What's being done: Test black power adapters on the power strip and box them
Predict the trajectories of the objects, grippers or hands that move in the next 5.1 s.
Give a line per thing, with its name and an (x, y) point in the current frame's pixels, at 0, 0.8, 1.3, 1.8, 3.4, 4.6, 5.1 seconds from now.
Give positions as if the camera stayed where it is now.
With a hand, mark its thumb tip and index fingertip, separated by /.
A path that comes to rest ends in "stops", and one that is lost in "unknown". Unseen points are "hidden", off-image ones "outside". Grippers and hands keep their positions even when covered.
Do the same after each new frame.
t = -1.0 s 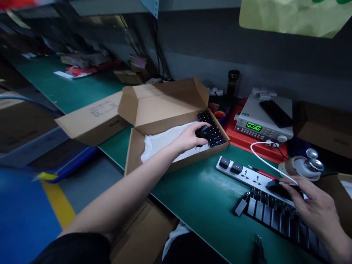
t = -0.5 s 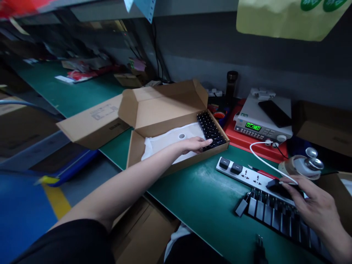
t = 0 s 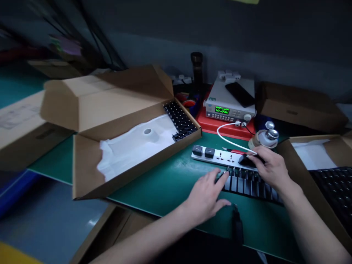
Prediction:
black power adapter: (246, 161) (252, 162) (263, 162) (264, 164) hidden (167, 130) (169, 130)
black power adapter: (219, 180) (225, 156) stops
white test cable: (226, 139) (225, 143) (227, 142) (229, 148) (270, 89) (200, 112) (200, 112)
left hand: (227, 199)/(226, 172) (222, 167)/(231, 162) (231, 160)/(233, 157) (218, 158)/(232, 149) (257, 173)/(260, 161) (167, 138)/(174, 127) (183, 136)/(189, 123)
right hand: (250, 156)/(248, 155) (253, 156)/(250, 159) (259, 156)/(255, 157) (269, 160)/(266, 161) (260, 142)/(259, 137) unknown

